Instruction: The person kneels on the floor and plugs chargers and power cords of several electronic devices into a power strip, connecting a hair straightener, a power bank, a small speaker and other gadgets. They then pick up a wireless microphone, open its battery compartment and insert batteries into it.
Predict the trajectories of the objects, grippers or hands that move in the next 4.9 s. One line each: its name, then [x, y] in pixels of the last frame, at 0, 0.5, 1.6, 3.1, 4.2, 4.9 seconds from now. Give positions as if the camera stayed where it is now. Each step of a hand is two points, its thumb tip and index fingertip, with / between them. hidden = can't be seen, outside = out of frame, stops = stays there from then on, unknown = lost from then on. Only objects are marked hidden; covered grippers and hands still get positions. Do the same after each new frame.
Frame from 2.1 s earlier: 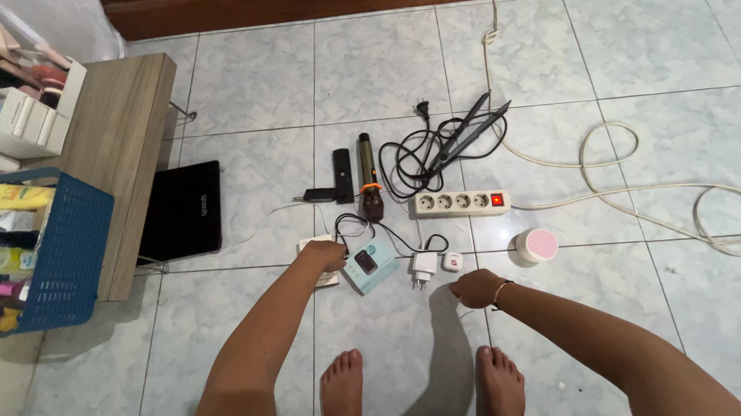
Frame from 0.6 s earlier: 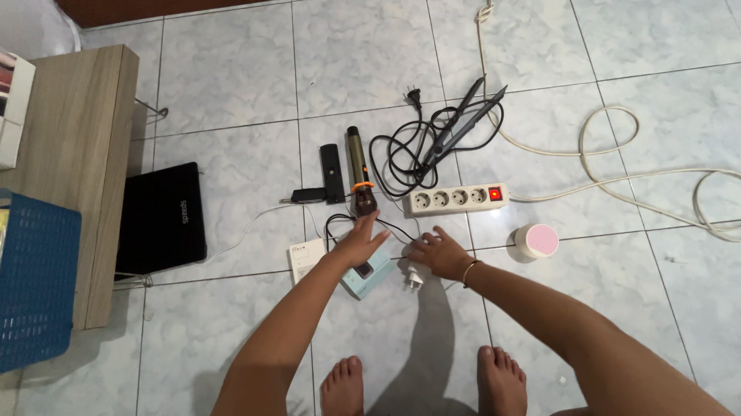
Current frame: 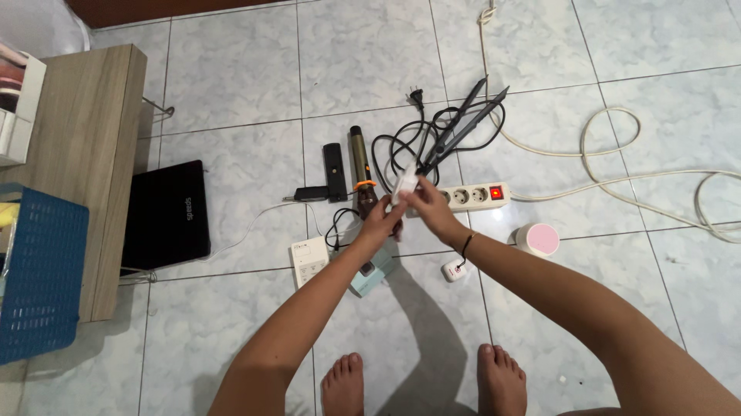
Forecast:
white USB wall charger: [405, 186] [468, 119] [441, 194] hidden [434, 206] hidden
black charging cable: [343, 220] [397, 209] [398, 254] [390, 252] [446, 266] [446, 266]
thin white charging cable: hidden [326, 233] [400, 239] [381, 232] hidden hidden
left hand: [403, 205]/[403, 203] [396, 232]/[385, 229] [370, 242]/[366, 236] [378, 234]/[374, 238] [412, 230]/[420, 201] [432, 217]/[443, 216]
right hand: [405, 194]/[406, 186] [484, 110]/[468, 112] [449, 208]/[440, 182] [422, 207]/[417, 199] [447, 219]/[447, 221] [518, 195]/[513, 189]

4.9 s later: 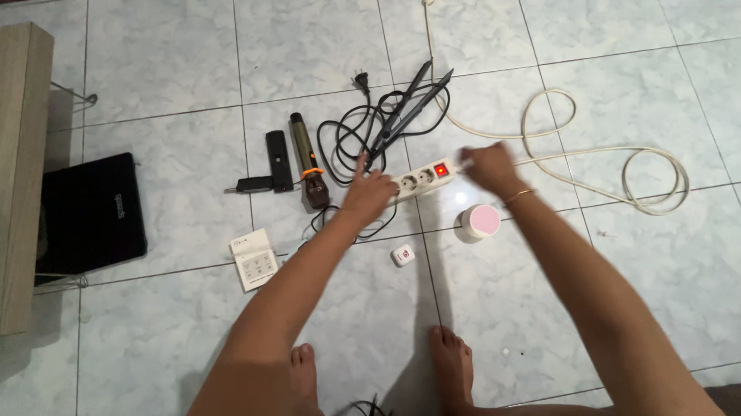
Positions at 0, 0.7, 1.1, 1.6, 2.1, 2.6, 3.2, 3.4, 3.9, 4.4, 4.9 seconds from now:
white earbuds case: [403, 255] [403, 255] [403, 255] [403, 255] [401, 241] [400, 227] [377, 200] [373, 197] [380, 194] [379, 199] [386, 203]
thin white charging cable: hidden [452, 232] [452, 232] [348, 180] [292, 212] [292, 212] [292, 212] [292, 212] [292, 212] [406, 205] [403, 187]
white power strip with red switch: [413, 183] [393, 190] [401, 189] stops
left hand: [383, 194]/[393, 193] [367, 196]/[382, 182] [406, 199]/[409, 201] [318, 184]/[324, 183] [333, 199]/[327, 157] [347, 202]/[352, 188] [386, 220]/[375, 189] [382, 202]/[375, 181] [382, 207]/[379, 176] [376, 203]/[377, 190] [378, 201]/[389, 194]
right hand: [466, 169]/[462, 163] [523, 146]/[505, 154] [428, 184]/[431, 181] [494, 162]/[500, 160] [418, 268]/[403, 244] [395, 232]/[403, 225] [374, 187]/[384, 197] [380, 185]/[384, 195] [399, 170]/[388, 191] [406, 168]/[413, 182] [406, 166]/[403, 162]

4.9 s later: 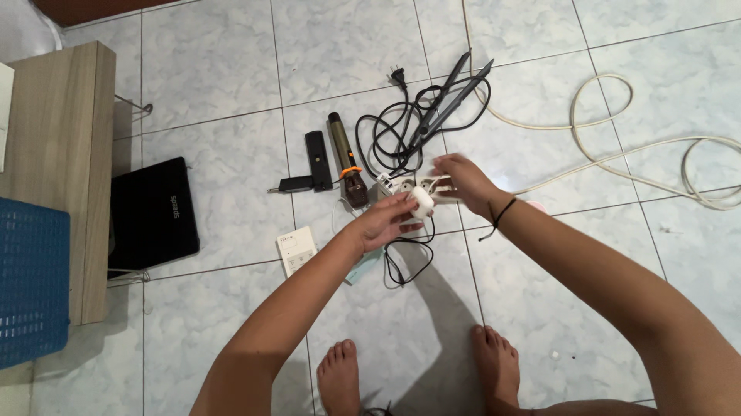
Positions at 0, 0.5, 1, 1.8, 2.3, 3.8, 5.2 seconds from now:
white earbuds case: [420, 202] [407, 188] [400, 180] [385, 191] [382, 189] [420, 192] [418, 188]
black charging cable: [409, 243] [409, 243] [409, 243] [409, 243] [392, 253] [433, 274] [429, 267]
thin white charging cable: [438, 185] [431, 194] [418, 202] [391, 277] stops
left hand: [412, 200]/[424, 192] [399, 184]/[407, 182] [392, 177]/[402, 175] [383, 190]/[386, 188] [381, 191]/[385, 190] [410, 190]/[419, 190] [413, 186]/[418, 183]
right hand: [441, 164]/[438, 160] [428, 198]/[422, 182] [422, 183]/[428, 198] [445, 241]/[447, 240] [409, 268]/[407, 266] [443, 199]/[451, 218] [436, 195]/[443, 207]

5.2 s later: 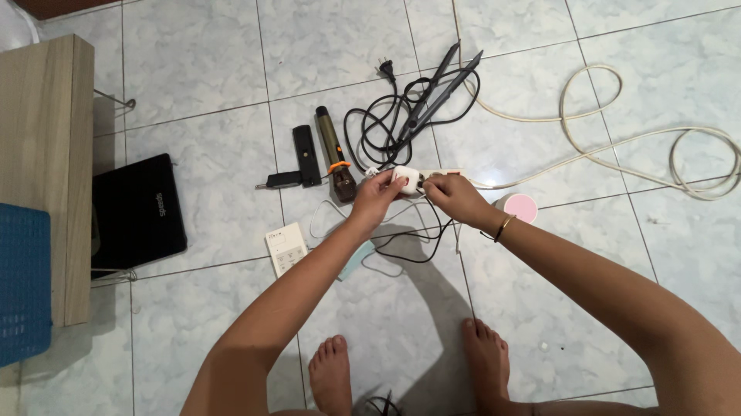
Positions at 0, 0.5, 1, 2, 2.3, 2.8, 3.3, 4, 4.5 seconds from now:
white earbuds case: [406, 180] [401, 179] [396, 180] [407, 186] [405, 186] [401, 183] [390, 182] [395, 183] [397, 186]
left hand: [403, 179]/[408, 176] [398, 179]/[397, 167] [381, 185]/[391, 155] [401, 183]/[408, 165] [406, 190]/[412, 168] [400, 187]/[406, 166] [389, 182]/[395, 164] [391, 184]/[399, 166] [394, 188]/[401, 169]
right hand: [426, 187]/[433, 199] [422, 187]/[428, 202] [416, 192]/[417, 195] [419, 192]/[423, 198] [419, 192]/[419, 198] [421, 189]/[421, 198] [422, 184]/[423, 189] [417, 190]/[414, 197] [417, 192]/[416, 196]

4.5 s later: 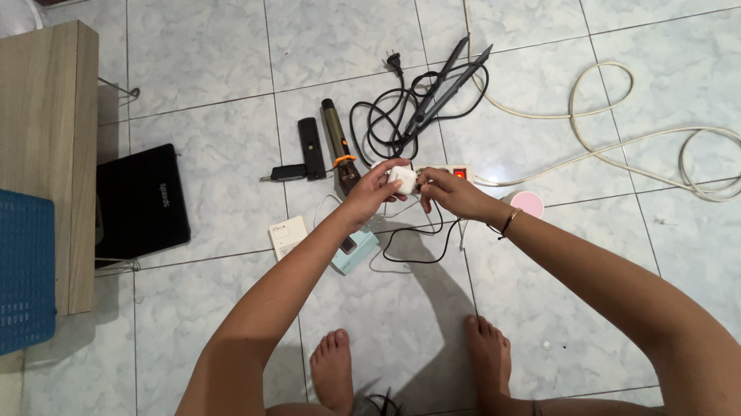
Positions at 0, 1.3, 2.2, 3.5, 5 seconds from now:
white earbuds case: [403, 180] [411, 187] [429, 248] [451, 246] [451, 246]
round pink and white speaker: [524, 206] [524, 206] [524, 206] hidden [495, 184]
black charging cable: [413, 261] [415, 267] [417, 284] [460, 272] [460, 272]
thin white charging cable: [386, 269] [386, 269] [429, 199] [434, 204] [406, 218]
left hand: [400, 183]/[407, 164] [402, 183]/[418, 170] [409, 206]/[416, 197] [414, 212]/[422, 202] [425, 185]/[429, 198]
right hand: [423, 187]/[422, 192] [427, 198]/[428, 202] [444, 255]/[443, 256] [489, 205]/[477, 201] [489, 209]/[497, 165]

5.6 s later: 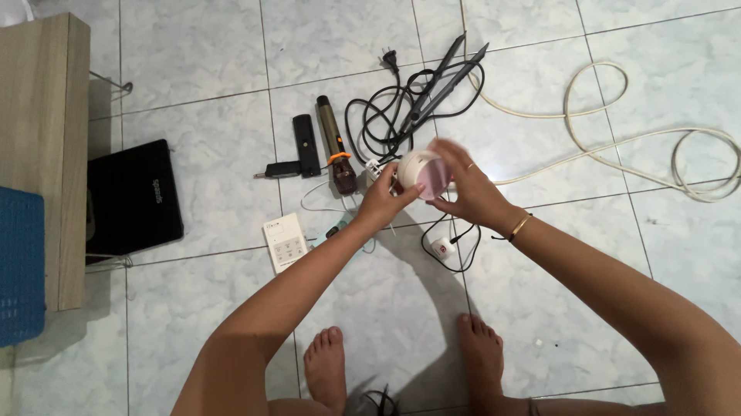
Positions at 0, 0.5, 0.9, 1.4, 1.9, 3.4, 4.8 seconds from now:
round pink and white speaker: [424, 174] [436, 171] [443, 167] [443, 171] [441, 173] stops
left hand: [422, 190]/[407, 171] [393, 164]/[401, 167] [397, 178]/[395, 184] [412, 179]/[404, 183] [413, 183]/[405, 187] [410, 179]/[400, 198] [410, 183]/[409, 198]
right hand: [430, 203]/[431, 146] [440, 183]/[439, 144] [456, 153]/[438, 144] [451, 156]/[433, 146] [447, 161]/[431, 144] [448, 165]/[432, 151] [443, 167]/[429, 153]

